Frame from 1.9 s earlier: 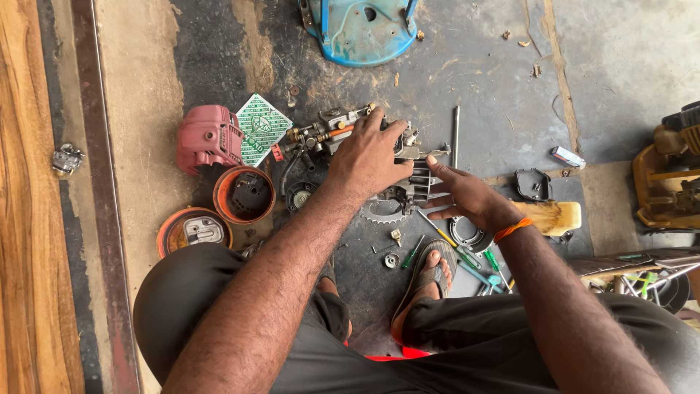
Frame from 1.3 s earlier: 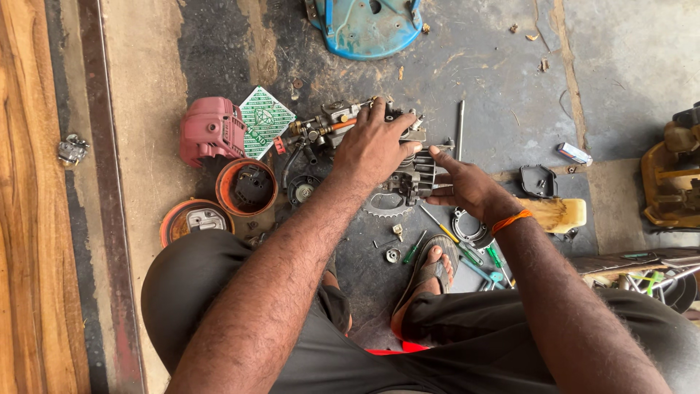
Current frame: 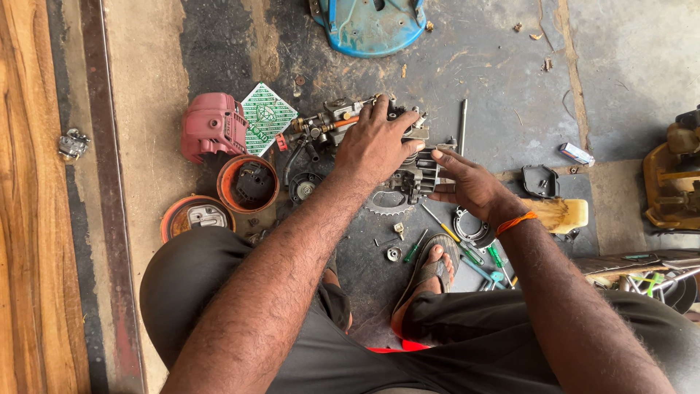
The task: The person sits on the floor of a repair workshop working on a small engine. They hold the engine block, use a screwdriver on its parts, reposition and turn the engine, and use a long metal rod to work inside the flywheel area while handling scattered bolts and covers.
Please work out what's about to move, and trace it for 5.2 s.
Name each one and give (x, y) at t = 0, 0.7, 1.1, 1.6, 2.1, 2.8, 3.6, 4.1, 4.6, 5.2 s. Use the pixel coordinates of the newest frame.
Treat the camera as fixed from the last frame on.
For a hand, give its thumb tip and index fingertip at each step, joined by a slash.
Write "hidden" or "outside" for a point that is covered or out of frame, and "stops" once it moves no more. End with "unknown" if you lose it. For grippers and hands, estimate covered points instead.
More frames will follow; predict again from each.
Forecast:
small green-handled screwdriver: (413, 250) (413, 250) (413, 250) (413, 250) (413, 250) (413, 250) (413, 250) (420, 238) (468, 175) (406, 211)
left hand: (422, 147)/(414, 112) (421, 149)/(413, 113) (422, 148)/(414, 111) (422, 148)/(414, 113) (422, 148)/(414, 112) (424, 148)/(415, 111) (428, 153)/(424, 113) (429, 155)/(428, 113) (433, 146)/(422, 111) (427, 144)/(418, 109)
right hand: (439, 154)/(434, 152) (437, 152)/(436, 171) (436, 153)/(430, 173) (436, 156)/(428, 171) (435, 158)/(433, 169) (434, 159)/(429, 164) (418, 235)/(431, 234) (419, 242)/(425, 246) (480, 164)/(468, 165) (413, 189)/(403, 199)

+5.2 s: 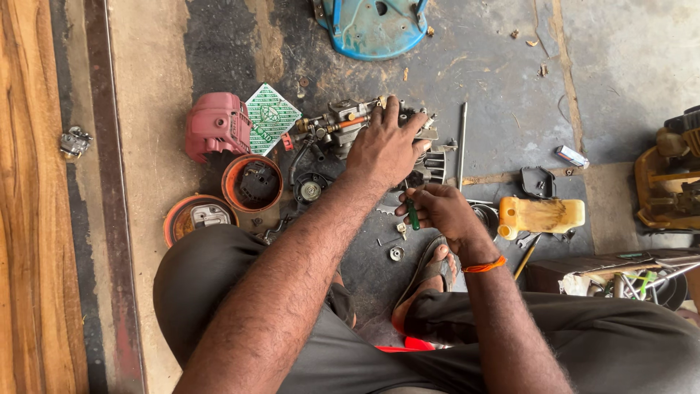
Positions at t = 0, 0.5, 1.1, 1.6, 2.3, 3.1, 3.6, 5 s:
small green-handled screwdriver: (411, 209) (410, 208) (411, 207) (406, 199) (407, 205) (427, 203) (426, 204) (394, 252)
right hand: (414, 190)/(403, 199) (413, 187)/(403, 197) (413, 185)/(402, 194) (412, 180)/(402, 187) (402, 186)/(407, 184) (433, 191)/(422, 183) (427, 191)/(418, 183) (390, 260)/(385, 259)

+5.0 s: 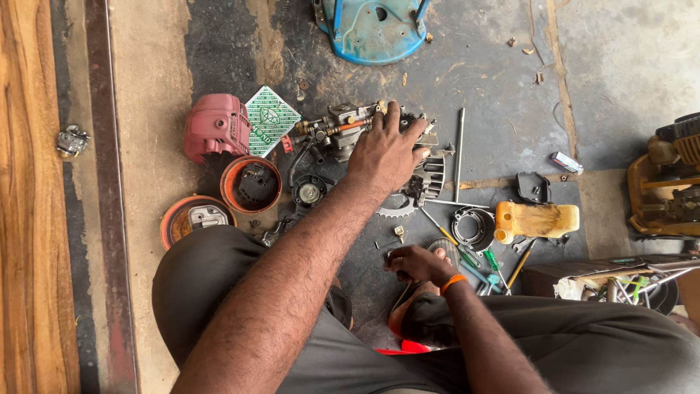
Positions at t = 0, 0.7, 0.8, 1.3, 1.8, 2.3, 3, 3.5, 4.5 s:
small green-handled screwdriver: (392, 255) (420, 243) (419, 241) (405, 244) stops
left hand: (428, 152)/(420, 117) (428, 152)/(422, 118) (427, 152)/(421, 118) (425, 156)/(418, 122) (418, 158)/(415, 120) (416, 158)/(412, 122) (414, 160)/(409, 124) (411, 161)/(408, 129) (408, 160)/(403, 131)
right hand: (387, 264)/(382, 262) (420, 245)/(419, 234) (423, 243)/(422, 233) (466, 152)/(463, 158) (439, 161)/(427, 178) (437, 165)/(427, 172) (435, 172)/(428, 168) (430, 176)/(426, 167) (425, 169)/(420, 166)

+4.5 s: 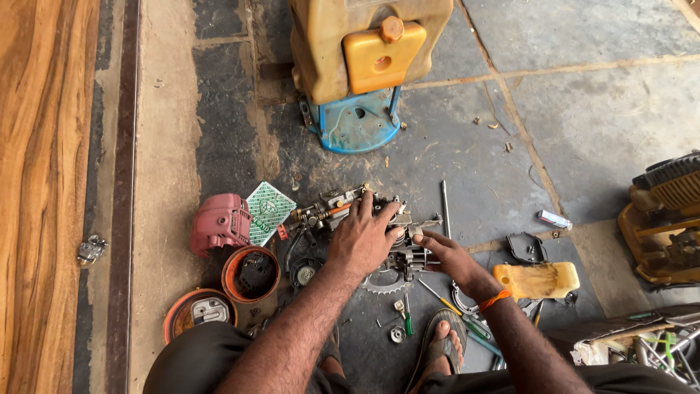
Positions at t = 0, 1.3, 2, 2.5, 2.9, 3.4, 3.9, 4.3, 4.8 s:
small metal engine block: (386, 239) (385, 234) (384, 230) (382, 226) (383, 225) (383, 228) stops
left hand: (401, 231)/(394, 204) (383, 201)/(382, 188) (378, 196)/(376, 178) (370, 197)/(368, 171) (370, 197)/(364, 172) (362, 223)/(359, 191) (380, 218)/(380, 181) (381, 218)/(379, 181) (378, 231)/(373, 179)
right hand: (420, 237)/(417, 233) (427, 225)/(420, 224) (423, 220)/(422, 218) (425, 214)/(425, 219) (424, 215)/(420, 218) (426, 218)/(429, 219) (433, 231)/(428, 223) (434, 224)/(433, 224) (452, 228)/(453, 234)

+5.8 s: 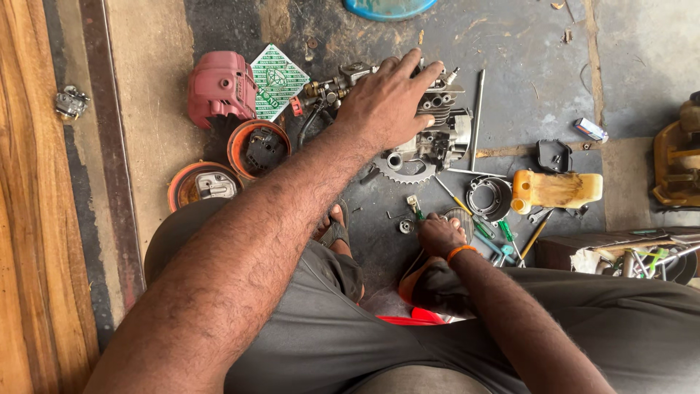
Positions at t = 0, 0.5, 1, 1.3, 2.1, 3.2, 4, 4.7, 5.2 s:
small metal engine block: (416, 125) (414, 124) (413, 125) (412, 126) (412, 125) (412, 125) (412, 124) (410, 126) (403, 133)
small green-handled screwdriver: (419, 214) (425, 215) (447, 184) (444, 168) (445, 162) (435, 159) (437, 159) (415, 222) (414, 215)
left hand: (427, 124)/(435, 60) (422, 115)/(424, 59) (421, 126)/(423, 68) (421, 125)/(422, 71) (421, 125)/(424, 73) (420, 127)/(426, 73) (418, 128)/(425, 73) (410, 133)/(416, 76) (397, 126)/(404, 69)
right hand: (420, 233)/(416, 230) (430, 217)/(429, 206) (447, 196)/(455, 185) (440, 183)/(456, 180) (436, 174)/(455, 170) (420, 171)/(445, 181) (424, 166)/(442, 181) (414, 216)/(421, 223) (410, 207)/(419, 211)

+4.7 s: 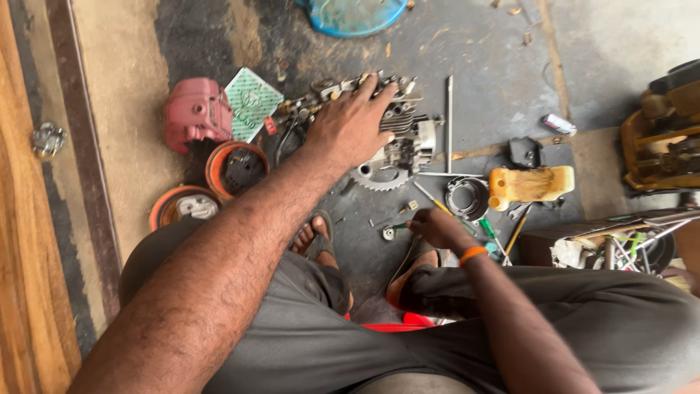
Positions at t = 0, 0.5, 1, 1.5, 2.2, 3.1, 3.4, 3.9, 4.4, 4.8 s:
left hand: (388, 141)/(388, 86) (373, 135)/(375, 81) (361, 199)/(350, 190) (392, 302)/(363, 281) (375, 342)/(384, 320) (449, 274)/(453, 261) (97, 170)/(138, 156) (240, 169)/(267, 176) (381, 53)/(355, 25) (385, 118)/(359, 59)
right hand: (402, 221)/(410, 228) (397, 214)/(407, 217) (415, 157)/(422, 164) (458, 78)/(462, 82) (510, 161)/(515, 132) (434, 137)/(436, 129) (438, 149)/(445, 145) (426, 178)/(435, 166) (444, 133)/(424, 141) (434, 139)/(415, 145)

